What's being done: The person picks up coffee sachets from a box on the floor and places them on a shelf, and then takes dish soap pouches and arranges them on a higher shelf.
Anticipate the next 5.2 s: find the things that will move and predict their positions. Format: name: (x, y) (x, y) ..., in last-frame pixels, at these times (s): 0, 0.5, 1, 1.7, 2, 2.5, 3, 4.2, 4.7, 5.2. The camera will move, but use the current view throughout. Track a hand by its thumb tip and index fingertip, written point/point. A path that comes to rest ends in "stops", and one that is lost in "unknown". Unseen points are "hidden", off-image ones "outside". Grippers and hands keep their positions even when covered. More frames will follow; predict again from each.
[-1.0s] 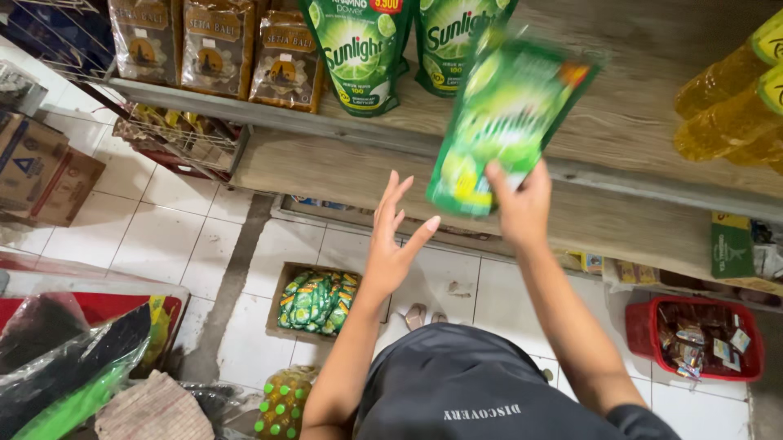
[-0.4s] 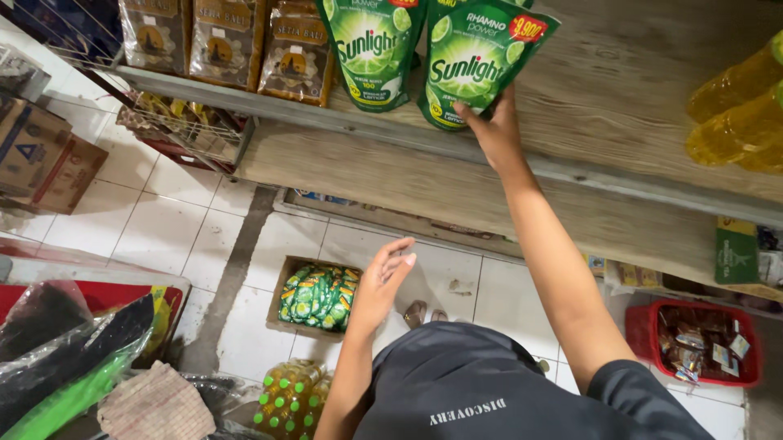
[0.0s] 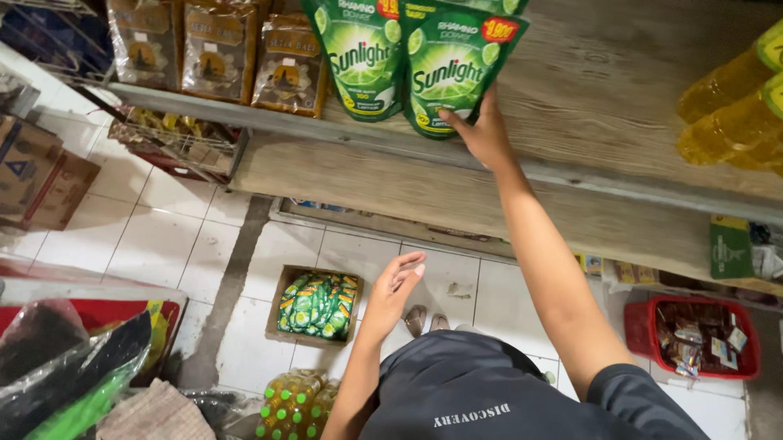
green Sunlight dish soap pouch: (453, 71) outside stops
green Sunlight dish soap pouch: hidden hidden outside outside outside outside outside (457, 246) (523, 28) outside
green Sunlight dish soap pouch: hidden hidden outside outside outside outside outside (335, 143) (277, 116) (308, 115)
left hand: (418, 271)/(419, 255) (443, 230)/(451, 216) (608, 377)/(621, 369) outside outside outside outside (334, 166)/(335, 144) (285, 154)/(272, 135) (313, 158)/(298, 142)
right hand: (440, 111)/(474, 70) (504, 169)/(535, 143) outside outside outside outside outside (447, 257)/(472, 243) (496, 53)/(532, 29) (471, 27)/outside

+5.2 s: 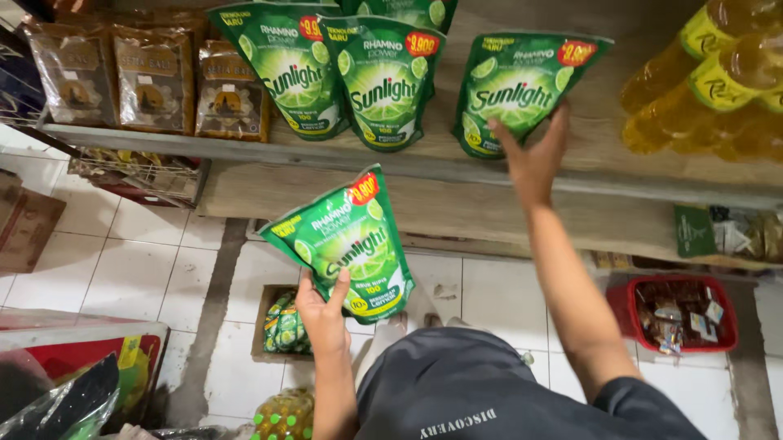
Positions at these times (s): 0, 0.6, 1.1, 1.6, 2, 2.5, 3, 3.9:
green Sunlight dish soap pouch: (519, 93) (504, 51) (499, 9) stops
green Sunlight dish soap pouch: (347, 248) (354, 249) (404, 230) (492, 94) (503, 83) (486, 69) (489, 91) (482, 81)
left hand: (347, 271)/(327, 251) (352, 273)/(335, 255) (394, 244)/(383, 226) (455, 107)/(449, 81) (462, 130)/(457, 87) (454, 152)/(457, 105) (464, 150)/(465, 109) (468, 157)/(468, 111)
right hand: (491, 124)/(540, 97) (465, 101)/(537, 60) (430, 241)/(428, 214) (519, 104)/(526, 80) (504, 102)/(523, 77) (492, 108)/(508, 87) (496, 116)/(512, 83) (502, 107)/(510, 91)

